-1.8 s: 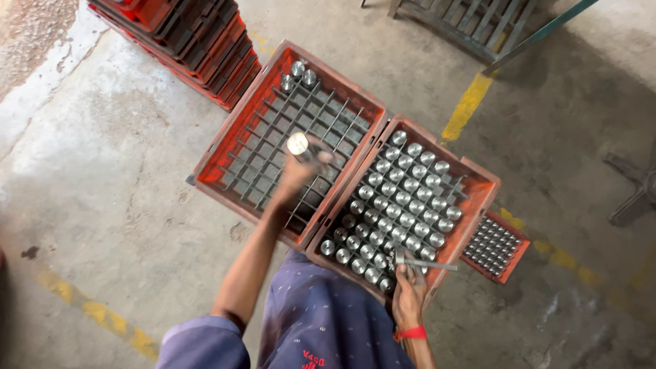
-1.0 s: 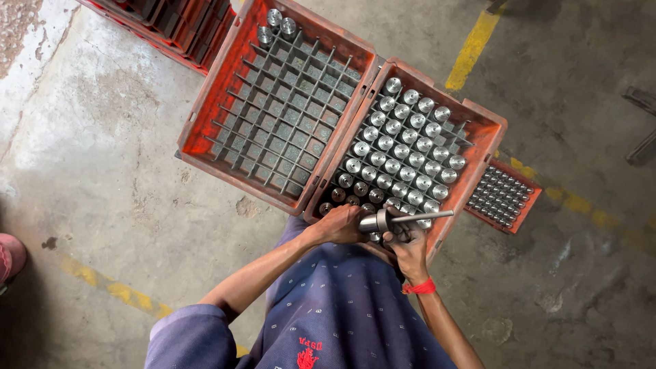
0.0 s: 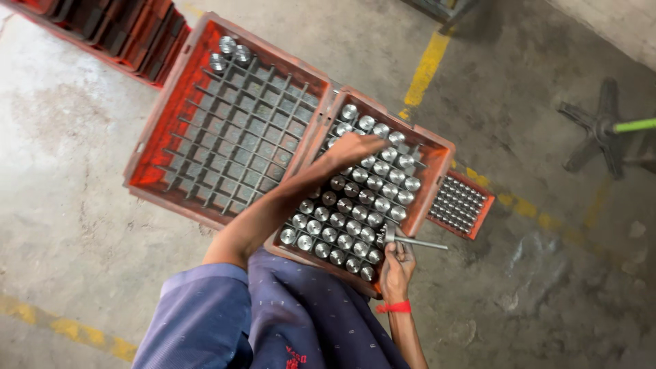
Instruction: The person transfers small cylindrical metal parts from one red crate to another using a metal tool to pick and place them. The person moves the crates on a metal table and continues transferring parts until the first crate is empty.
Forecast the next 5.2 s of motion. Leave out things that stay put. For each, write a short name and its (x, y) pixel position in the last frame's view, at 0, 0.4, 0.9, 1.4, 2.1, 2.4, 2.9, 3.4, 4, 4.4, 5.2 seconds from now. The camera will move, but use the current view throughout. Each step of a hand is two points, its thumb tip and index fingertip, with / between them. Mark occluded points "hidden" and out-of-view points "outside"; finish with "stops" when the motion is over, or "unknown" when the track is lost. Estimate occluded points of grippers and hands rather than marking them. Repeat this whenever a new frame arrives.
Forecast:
metal gauge tool with rod handle: (404, 239) (399, 243) (397, 250) (372, 226) (370, 231) (430, 231) (404, 236) (397, 245) (400, 249) (373, 217) (341, 244)
small steel cylinder: (218, 63) (218, 63) (202, 72) (331, 236) (338, 238) (376, 161) (418, 152) stops
small steel cylinder: (242, 53) (242, 53) (242, 53) (242, 53) (242, 53) (242, 53) (242, 53) (242, 53) (239, 80) (329, 223) (313, 248)
left hand: (369, 143)/(392, 141) (234, 79)/(200, 45) (215, 85)/(191, 68) (332, 251)/(337, 236) (332, 253)/(332, 238) (362, 163)/(363, 153) (376, 153)/(372, 143) (254, 73)/(236, 39) (251, 92)/(226, 70) (329, 235)/(330, 220) (319, 262)/(326, 241)
right hand: (387, 245)/(396, 228) (386, 249)/(393, 235) (382, 252)/(389, 238) (358, 243)/(364, 219) (359, 244)/(364, 222) (407, 235)/(420, 222) (389, 241)/(398, 226) (384, 248)/(390, 234) (385, 253)/(392, 240) (357, 232)/(363, 209) (429, 180)/(430, 168)

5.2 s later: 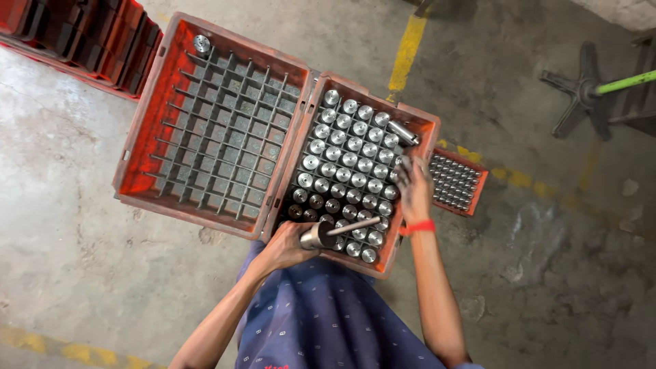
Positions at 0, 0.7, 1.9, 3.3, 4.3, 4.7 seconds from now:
metal gauge tool with rod handle: (338, 232) (339, 233) (415, 227) (373, 222) (418, 235) (402, 247)
small steel cylinder: (311, 239) (312, 242) (400, 140) (408, 144) stops
small steel cylinder: (202, 44) (202, 44) (202, 44) (280, 167) (376, 156) (420, 128)
left hand: (318, 251)/(323, 230) (320, 252)/(323, 233) (392, 155)/(417, 135) (295, 175)/(293, 172) (370, 169)/(376, 141) (399, 139)/(423, 127)
right hand: (417, 158)/(417, 147) (402, 142)/(409, 109) (421, 213)/(407, 214) (365, 209)/(359, 209) (423, 220)/(411, 212) (407, 232)/(395, 226)

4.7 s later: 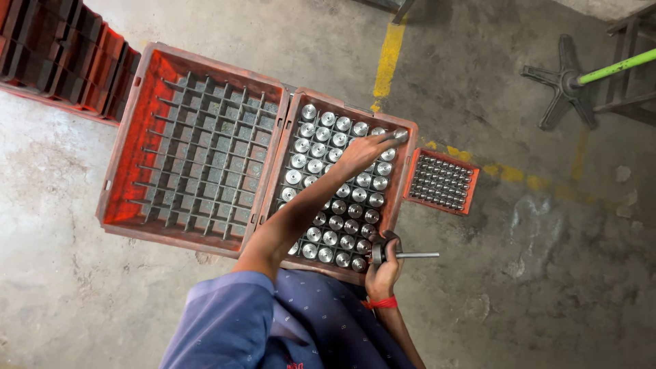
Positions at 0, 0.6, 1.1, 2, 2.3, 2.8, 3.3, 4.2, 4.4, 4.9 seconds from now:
metal gauge tool with rod handle: (395, 254) (344, 279) (319, 260) (438, 213) (430, 223) (426, 249) hidden hidden hidden hidden
faded red crate of metal cylinders: (336, 187) (336, 187) (336, 179) (362, 226) (357, 239) (354, 259) (429, 290) (442, 187) stops
left hand: (382, 147)/(404, 134) (304, 261)/(298, 225) (282, 243)/(287, 231) (295, 231)/(268, 233) (291, 242)/(272, 241) (280, 271)/(270, 280) (366, 316)/(355, 317) (423, 174)/(413, 179) stops
right hand: (398, 239)/(385, 233) (325, 264)/(319, 274) (305, 228)/(296, 232) (420, 227)/(427, 220) (414, 239)/(418, 230) (412, 263)/(413, 251) (463, 275)/(462, 263) (462, 203)/(471, 206) (462, 204)/(471, 208) (460, 211)/(461, 213)

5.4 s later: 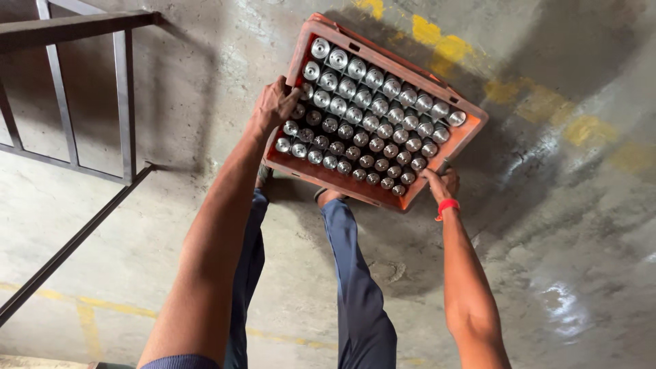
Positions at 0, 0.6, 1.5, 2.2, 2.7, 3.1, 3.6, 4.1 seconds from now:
metal gauge tool with rod handle: hidden (336, 351) outside outside outside outside outside outside
left hand: (322, 72)/(298, 75) (214, 368)/(212, 351) outside outside/(72, 368) outside outside outside outside
right hand: (409, 150)/(431, 152) (291, 343)/(314, 316) outside outside outside outside outside outside

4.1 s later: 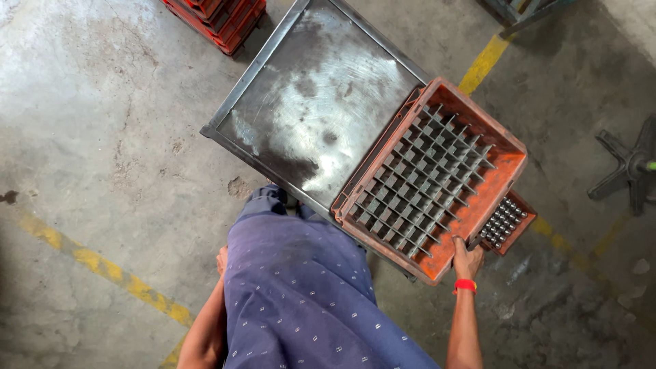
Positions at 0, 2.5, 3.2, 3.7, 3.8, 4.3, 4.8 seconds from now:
metal gauge tool with rod handle: (475, 243) (208, 55) (287, 236) (270, 236) (272, 225) (285, 208) (292, 198)
faded red crate with grid dividers: (433, 179) (446, 191) stops
bright red crate of metal cylinders: hidden outside (245, 85) (318, 123) (330, 117) (339, 109) (338, 103)
right hand: (455, 229)/(462, 236) (181, 37)/(198, 45) (276, 219)/(272, 222) (275, 210)/(268, 208) (276, 198)/(267, 196) (289, 178)/(281, 183) (308, 177)/(290, 184)

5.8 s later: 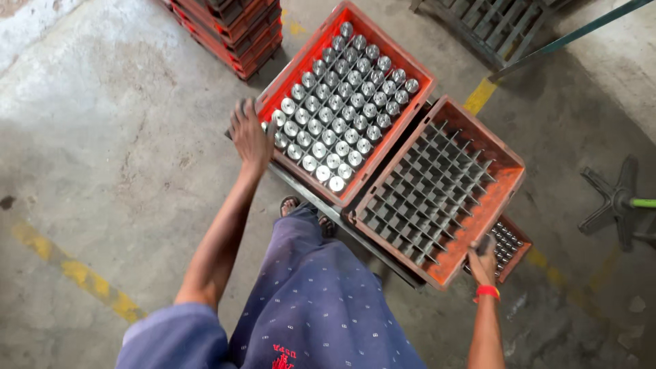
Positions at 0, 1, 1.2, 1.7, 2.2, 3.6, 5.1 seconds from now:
metal gauge tool with rod handle: (484, 246) (476, 243) (475, 245) (480, 240) (494, 236) (382, 241) (428, 262)
small steel cylinder: (336, 183) (336, 183) (336, 183) (336, 183) (336, 183) (339, 183) (342, 213)
left hand: (276, 120)/(251, 98) (276, 105)/(258, 102) (279, 108)/(251, 88) (277, 107)/(246, 81) (310, 152)/(301, 126) (359, 199)/(355, 194) (319, 196)/(324, 187)
right hand: (466, 235)/(491, 220) (453, 236)/(455, 235) (452, 236)/(460, 237) (472, 227)/(486, 218) (492, 226)/(506, 220) (381, 225)/(380, 217) (422, 244)/(421, 237)

